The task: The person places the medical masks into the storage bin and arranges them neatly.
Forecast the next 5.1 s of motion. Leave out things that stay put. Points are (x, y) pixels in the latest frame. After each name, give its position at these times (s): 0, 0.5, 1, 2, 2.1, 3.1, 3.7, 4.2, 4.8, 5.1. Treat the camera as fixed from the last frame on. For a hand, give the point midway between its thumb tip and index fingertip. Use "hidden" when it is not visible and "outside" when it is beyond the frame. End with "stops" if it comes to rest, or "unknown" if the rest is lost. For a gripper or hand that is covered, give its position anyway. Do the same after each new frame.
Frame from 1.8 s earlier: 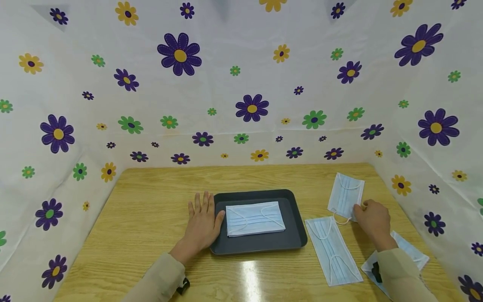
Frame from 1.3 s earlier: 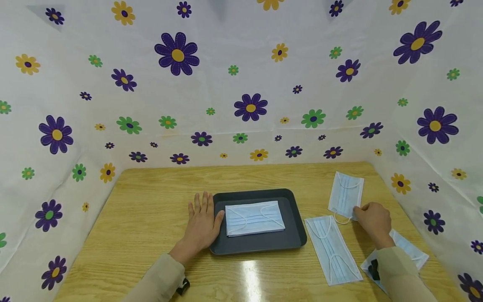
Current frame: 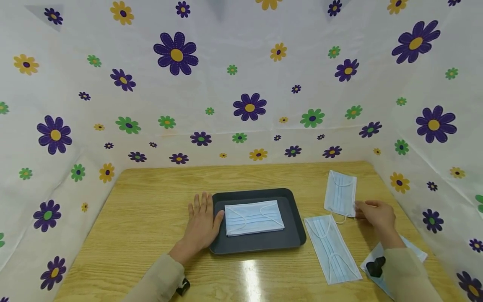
light blue medical mask: (340, 194) (342, 195) (348, 196) (344, 194) (342, 193) (315, 196) (298, 204) (277, 211) (265, 215) (259, 217)
right hand: (361, 201) (357, 204) (367, 201) (362, 198) (359, 197) (329, 190) (310, 195) (288, 197) (276, 200) (269, 201)

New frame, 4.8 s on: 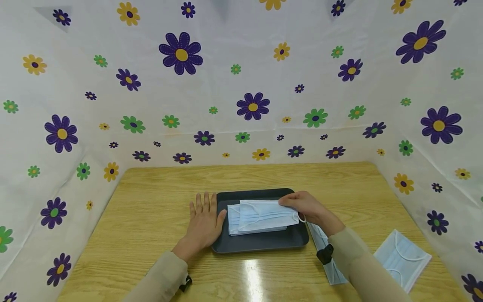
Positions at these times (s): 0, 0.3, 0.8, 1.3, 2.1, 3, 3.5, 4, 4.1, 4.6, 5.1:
light blue medical mask: (268, 215) (262, 216) (258, 217) stops

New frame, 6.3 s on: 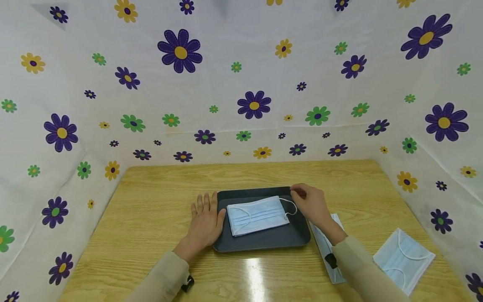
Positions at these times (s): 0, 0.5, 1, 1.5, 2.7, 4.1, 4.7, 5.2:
light blue medical mask: (325, 247) (325, 247) (325, 247) (325, 247) (325, 247) (337, 247) (338, 239) (334, 223)
right hand: (291, 189) (312, 191) (331, 200) (338, 210) (341, 222) (340, 220) (335, 212) (330, 200)

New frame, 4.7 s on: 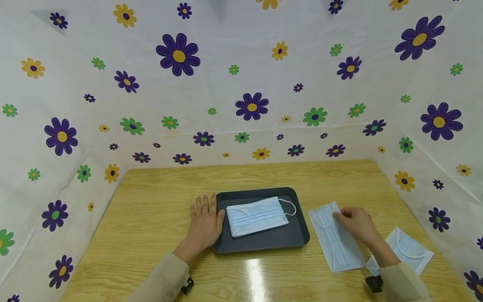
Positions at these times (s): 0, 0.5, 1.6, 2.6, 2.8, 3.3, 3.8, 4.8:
light blue medical mask: (336, 237) (330, 221) (332, 223) (292, 226) (289, 228) (284, 230) (281, 229) (274, 228)
right hand: (333, 212) (328, 200) (327, 197) (284, 200) (281, 201) (279, 203) (275, 203) (264, 205)

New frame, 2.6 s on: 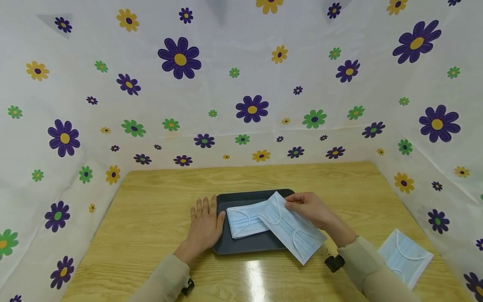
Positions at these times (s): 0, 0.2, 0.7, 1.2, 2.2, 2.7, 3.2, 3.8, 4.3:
light blue medical mask: (292, 227) (289, 229) (284, 231) (281, 231) (274, 229) (269, 219) (263, 217) (256, 218) (256, 218)
right hand: (284, 201) (281, 202) (279, 204) (275, 205) (264, 206) (258, 201) (250, 199) (243, 201) (243, 201)

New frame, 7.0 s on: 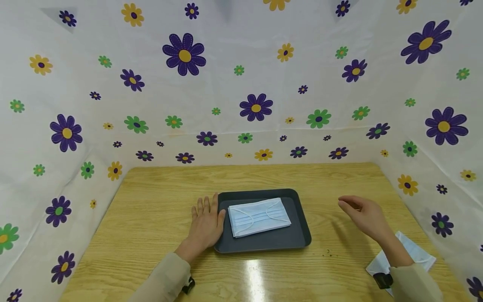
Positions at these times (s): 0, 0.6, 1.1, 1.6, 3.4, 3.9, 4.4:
light blue medical mask: (411, 258) (411, 258) (411, 258) (411, 258) hidden hidden (379, 256)
right hand: (337, 199) (373, 217) (387, 227) (400, 242) unknown

